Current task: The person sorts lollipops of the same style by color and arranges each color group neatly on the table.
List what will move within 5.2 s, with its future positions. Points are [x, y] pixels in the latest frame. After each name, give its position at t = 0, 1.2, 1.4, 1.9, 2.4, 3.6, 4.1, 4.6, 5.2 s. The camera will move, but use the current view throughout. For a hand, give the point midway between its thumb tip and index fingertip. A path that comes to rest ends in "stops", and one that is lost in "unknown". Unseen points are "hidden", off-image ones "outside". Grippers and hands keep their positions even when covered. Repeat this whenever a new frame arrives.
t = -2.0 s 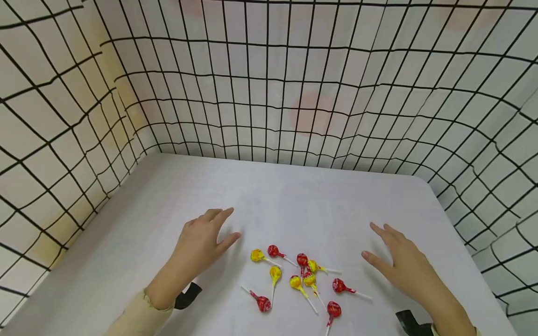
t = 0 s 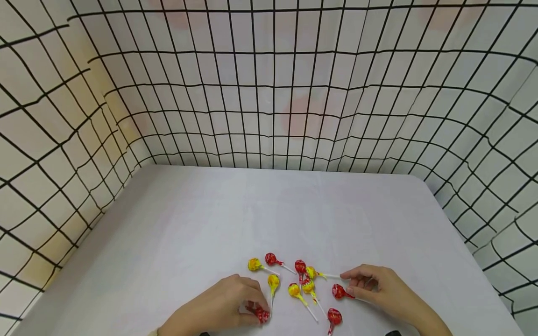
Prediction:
red lollipop: [262, 315] [260, 316] [260, 315] [260, 299] [262, 260] [264, 189] stops
left hand: [268, 317] [267, 319] [267, 318] [264, 303] [266, 264] [268, 188] stops

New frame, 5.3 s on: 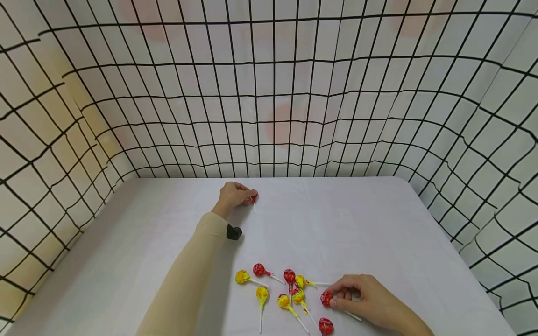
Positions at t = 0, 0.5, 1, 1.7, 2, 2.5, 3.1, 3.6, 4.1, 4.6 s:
left hand: [257, 193] [254, 194] [250, 197] [260, 236] [261, 254] [263, 267] stops

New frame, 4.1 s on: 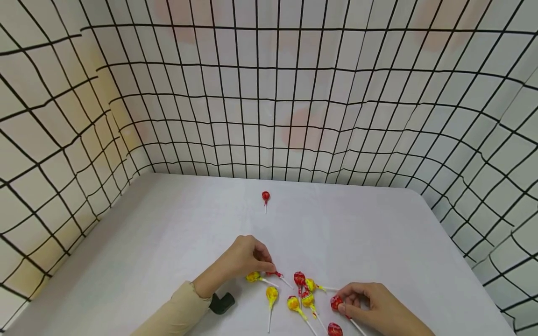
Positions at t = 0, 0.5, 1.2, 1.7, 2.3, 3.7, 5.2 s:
red lollipop: [337, 303] [338, 296] [336, 266] [320, 230] [298, 207] [288, 200] [286, 199]
right hand: [341, 304] [342, 297] [341, 265] [325, 229] [304, 206] [293, 199] [291, 199]

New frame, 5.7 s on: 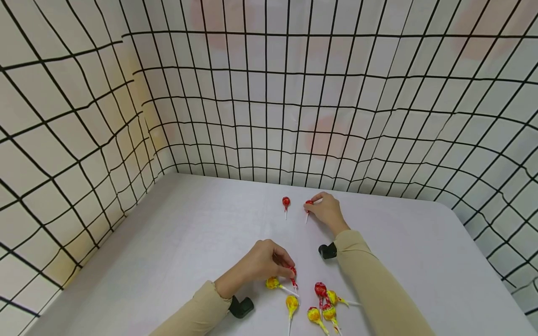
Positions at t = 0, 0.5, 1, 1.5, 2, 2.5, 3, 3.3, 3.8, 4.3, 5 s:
right hand: [312, 204] [312, 204] [313, 204] [320, 205] [332, 216] [344, 238] [360, 269] [369, 298] [365, 335] outside outside

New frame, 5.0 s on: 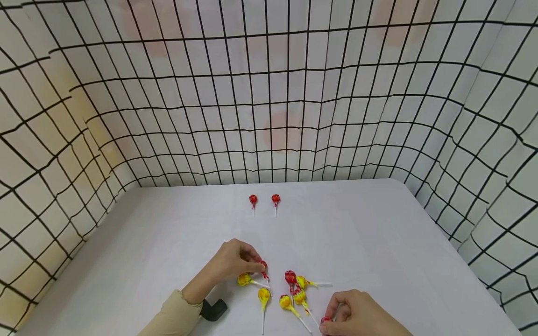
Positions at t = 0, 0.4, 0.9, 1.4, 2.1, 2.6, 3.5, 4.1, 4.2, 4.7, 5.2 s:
red lollipop: [263, 266] [264, 266] [263, 266] [263, 264] [267, 246] [280, 221] [300, 205] stops
left hand: [267, 266] [266, 266] [267, 266] [267, 264] [270, 245] [284, 220] [304, 202] stops

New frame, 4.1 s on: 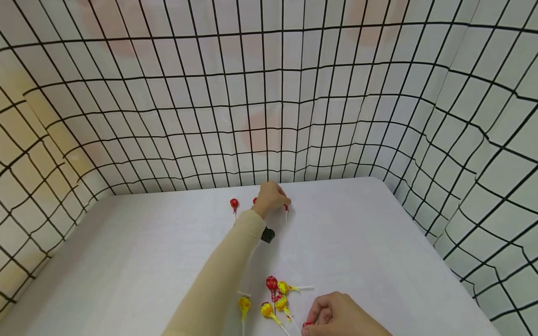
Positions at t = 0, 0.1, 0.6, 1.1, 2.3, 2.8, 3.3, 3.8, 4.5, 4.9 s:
left hand: [291, 201] [291, 201] [289, 202] [289, 201] [286, 202] [285, 216] [283, 231] [279, 248] [276, 273] [277, 281]

